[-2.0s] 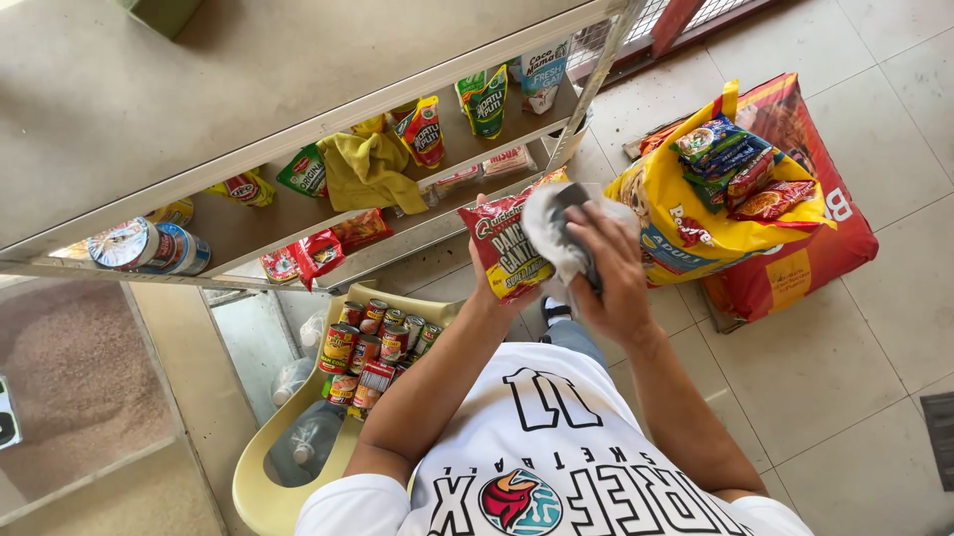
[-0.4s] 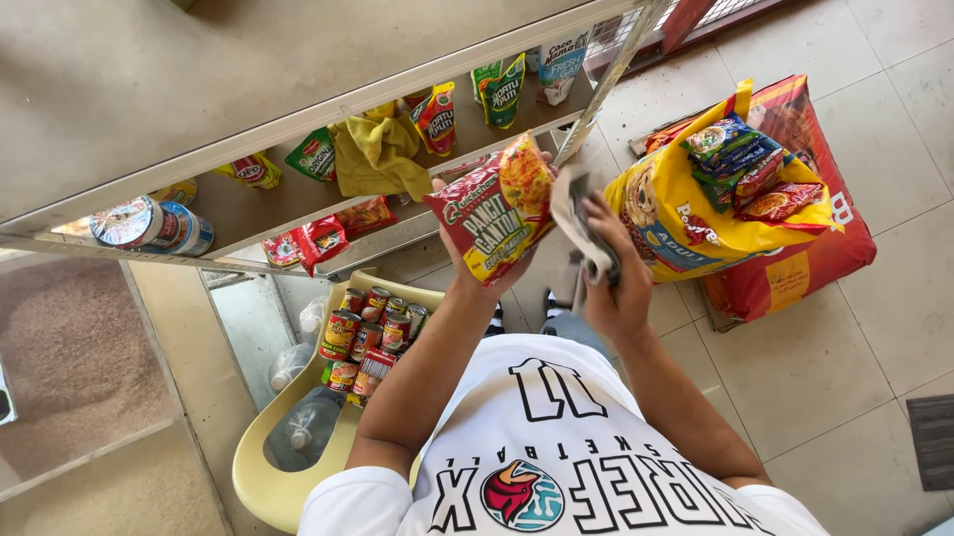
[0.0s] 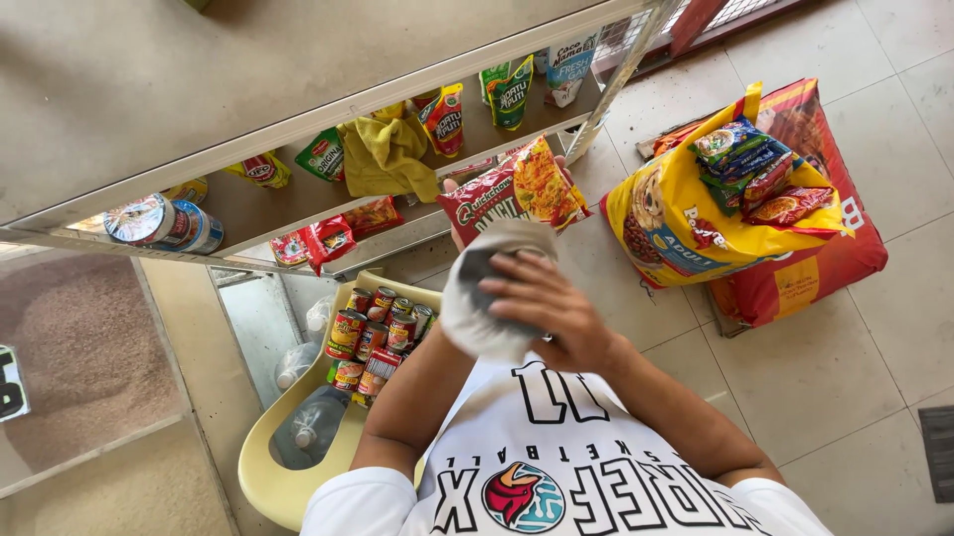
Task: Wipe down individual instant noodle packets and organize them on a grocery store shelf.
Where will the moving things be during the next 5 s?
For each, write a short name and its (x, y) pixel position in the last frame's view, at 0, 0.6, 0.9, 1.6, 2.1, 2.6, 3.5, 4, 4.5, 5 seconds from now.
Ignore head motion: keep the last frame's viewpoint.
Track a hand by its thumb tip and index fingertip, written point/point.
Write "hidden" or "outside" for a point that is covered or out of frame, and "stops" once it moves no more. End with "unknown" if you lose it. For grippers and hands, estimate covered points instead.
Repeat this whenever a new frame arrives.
red Pancit Canton noodle packet: hidden (511, 224) (539, 182) (547, 194) (541, 196) (569, 174) (549, 194) (513, 246) (518, 240) (587, 231)
gray and white wiping cloth: (499, 287) (578, 216) (526, 245) (514, 259) (507, 264) (530, 246) (537, 242) (544, 231) (569, 206) (644, 191)
right hand: (526, 343)/(491, 301) (582, 260)/(572, 215) (522, 307)/(501, 262) (525, 310)/(495, 279) (525, 311)/(488, 283) (501, 302)/(517, 227) (524, 293)/(528, 221) (538, 283)/(534, 212) (569, 265)/(565, 191) (638, 250)/(635, 178)

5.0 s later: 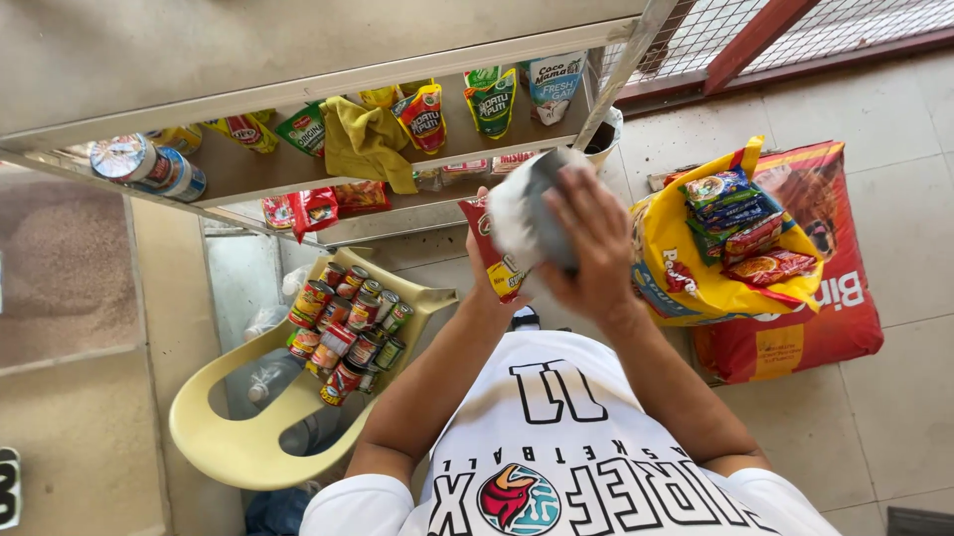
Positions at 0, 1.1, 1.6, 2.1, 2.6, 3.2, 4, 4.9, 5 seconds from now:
red Pancit Canton noodle packet: (496, 246) (573, 204) (564, 193) (588, 193) (573, 203) (573, 198) (503, 263) (521, 259) (500, 267)
gray and white wiping cloth: (538, 214) (563, 266) (549, 261) (551, 271) (554, 274) (536, 267) (547, 228) (567, 213) (552, 239)
left hand: (468, 195)/(533, 199) (488, 240)/(555, 208) (470, 213)/(542, 200) (493, 216)/(561, 210) (486, 213)/(560, 207) (489, 216)/(553, 214) (467, 217)/(526, 203) (458, 228)/(530, 209) (467, 223)/(539, 202)
right hand: (524, 271)/(533, 200) (563, 313)/(557, 242) (551, 312)/(546, 239) (548, 310)/(545, 245) (555, 312)/(549, 255) (539, 311)/(529, 250) (543, 269)/(544, 207) (564, 254)/(564, 201) (556, 291)/(544, 228)

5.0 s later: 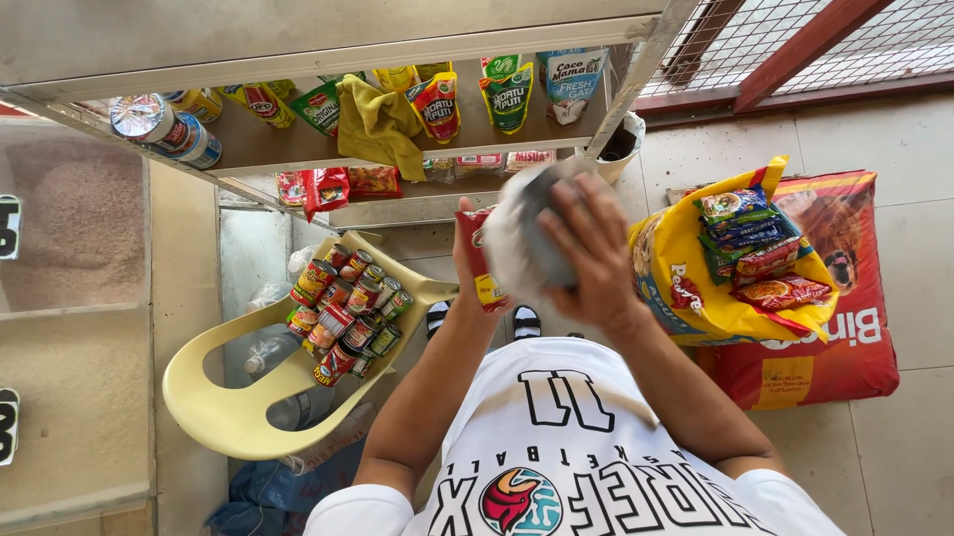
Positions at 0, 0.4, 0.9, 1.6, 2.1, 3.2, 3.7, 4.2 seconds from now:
red Pancit Canton noodle packet: (489, 256) (521, 245) (516, 247) (500, 248) (552, 251) (560, 227) (560, 208) (567, 198)
gray and white wiping cloth: (537, 229) (595, 188) (578, 185) (551, 234) (581, 242) (601, 245) (531, 281) (532, 260)
left hand: (462, 208)/(535, 195) (454, 199)/(544, 196) (438, 201)/(528, 202) (467, 195)/(531, 198) (536, 222)/(520, 193) (476, 221)/(551, 214) (480, 202)/(543, 196) (494, 219)/(540, 217)
right hand: (535, 282)/(531, 218) (585, 227)/(593, 168) (575, 228)/(585, 171) (550, 281)/(554, 216) (593, 231)/(559, 237) (611, 280)/(599, 240) (546, 340)/(520, 266) (530, 299)/(528, 238)

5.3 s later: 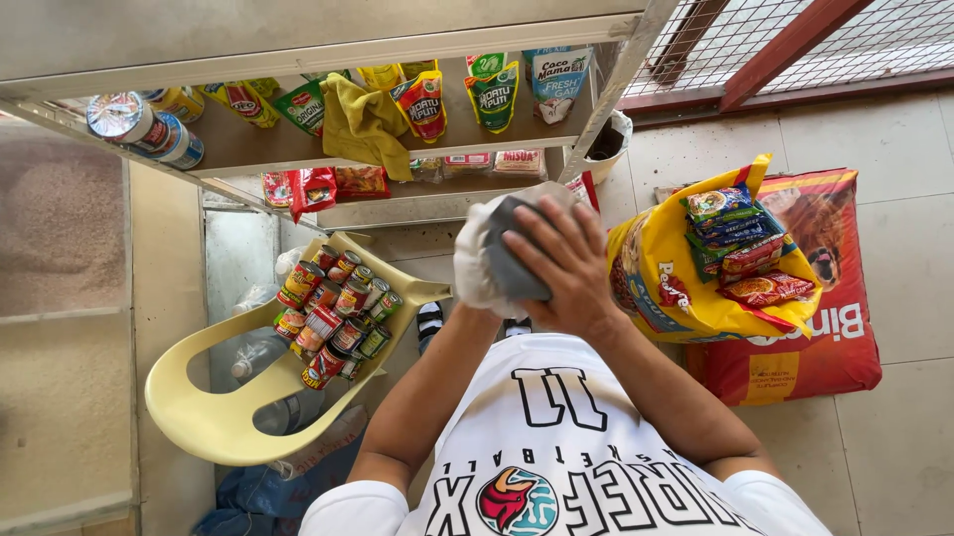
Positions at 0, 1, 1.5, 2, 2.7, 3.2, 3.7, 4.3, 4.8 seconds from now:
red Pancit Canton noodle packet: (574, 194) (581, 193) (529, 255) (517, 262) (542, 236) (575, 193) (567, 206) (492, 292) (465, 251)
gray and white wiping cloth: (511, 250) (515, 249) (540, 239) (558, 217) (543, 250) (523, 258) (496, 276) (502, 250) (500, 220)
left hand: (482, 216)/(525, 219) (470, 211)/(535, 213) (485, 215)/(536, 221) (478, 218)/(536, 226) (494, 219)/(539, 225) (488, 216)/(533, 221) (470, 221)/(519, 221) (468, 219)/(502, 221) (446, 220)/(461, 191)
right hand: (509, 294)/(508, 231) (516, 299)/(517, 225) (535, 277)/(545, 208) (553, 251)/(567, 192) (546, 288)/(554, 220) (526, 305)/(531, 231) (495, 322)/(488, 251) (508, 281)/(506, 219) (503, 252)/(502, 188)

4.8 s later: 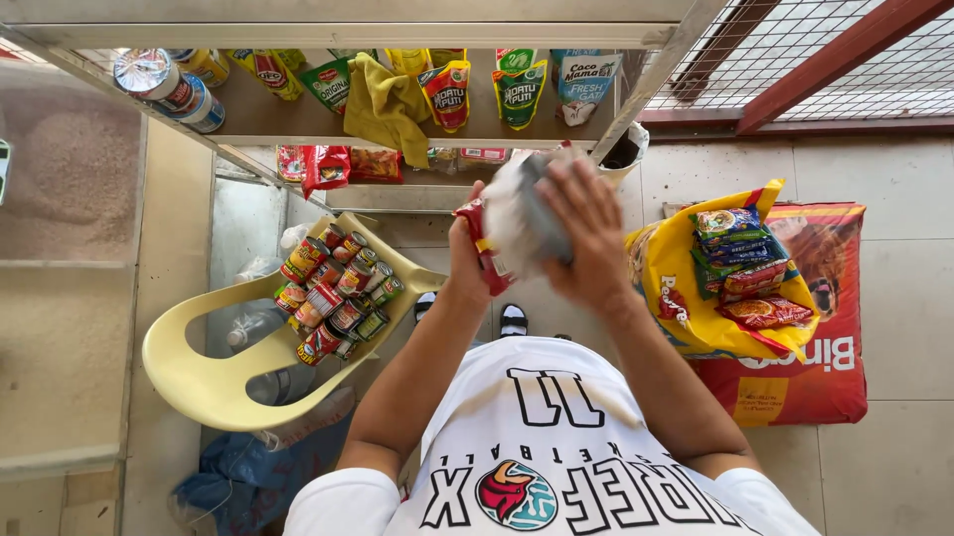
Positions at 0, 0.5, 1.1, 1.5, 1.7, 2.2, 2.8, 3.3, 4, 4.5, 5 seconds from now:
red Pancit Canton noodle packet: (486, 244) (508, 223) (527, 233) (536, 240) (590, 193) (612, 194) (588, 180) (592, 175) (534, 233) (527, 246) (518, 235)
gray and white wiping cloth: (531, 214) (545, 174) (588, 189) (597, 201) (531, 246) (538, 252) (547, 231) (530, 231) (611, 190) (578, 193) (587, 185)
left hand: (471, 210)/(488, 184) (464, 185)/(503, 174) (485, 192)/(527, 198) (487, 202)/(535, 208) (496, 201)/(539, 202) (516, 196)/(578, 203) (498, 196)/(550, 207) (496, 192)/(559, 193) (473, 200)/(537, 207) (473, 203)/(542, 208) (458, 202)/(519, 209)
right hand: (530, 247)/(538, 182) (541, 209)/(555, 146) (574, 229)/(590, 165) (584, 244)/(603, 183) (540, 290)/(547, 220) (533, 293)/(544, 230) (543, 270)/(558, 199) (527, 269)/(533, 210) (601, 213)/(632, 162) (561, 221)/(580, 171) (572, 212)/(593, 162)

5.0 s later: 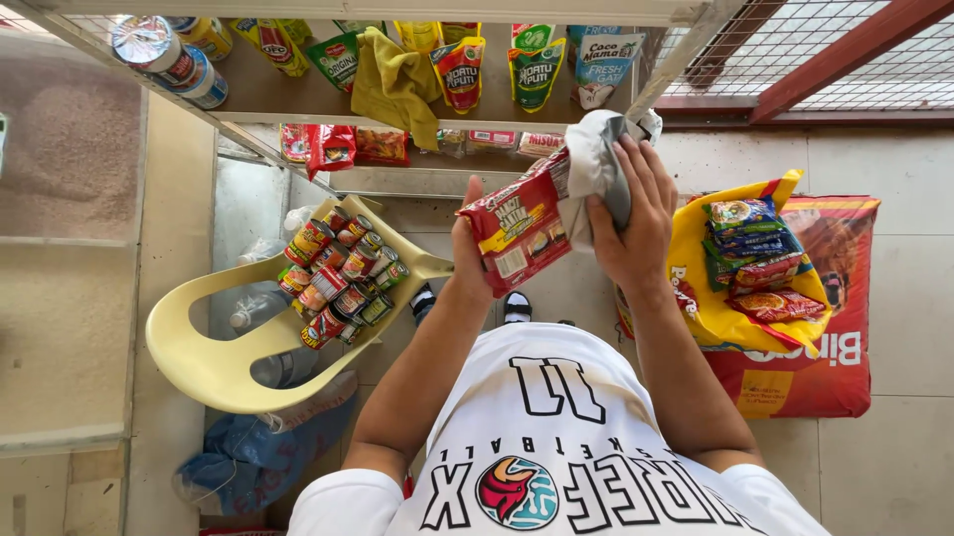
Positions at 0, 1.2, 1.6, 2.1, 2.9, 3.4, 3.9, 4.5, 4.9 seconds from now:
red Pancit Canton noodle packet: (528, 220) (562, 188) (508, 208) (499, 199) (512, 196) (517, 183) (534, 177) (540, 168) (555, 188)
gray and white wiping cloth: (604, 170) (517, 253) (538, 246) (535, 242) (552, 243) (495, 283) (516, 276) (525, 267) (502, 284)
left hand: (466, 185)/(530, 193) (474, 194)/(545, 200) (442, 192)/(526, 189) (425, 196)/(516, 174) (434, 199)/(509, 176) (441, 186)/(510, 169) (439, 181)/(518, 165) (483, 217)/(533, 199) (457, 175)/(543, 166)
right hand: (587, 198)/(612, 145) (528, 291)/(519, 233) (542, 296)/(547, 220) (544, 291)/(537, 220) (556, 277)/(549, 217) (512, 330)/(486, 261) (532, 326)/(510, 254) (537, 317)/(517, 248) (519, 330)/(489, 262)

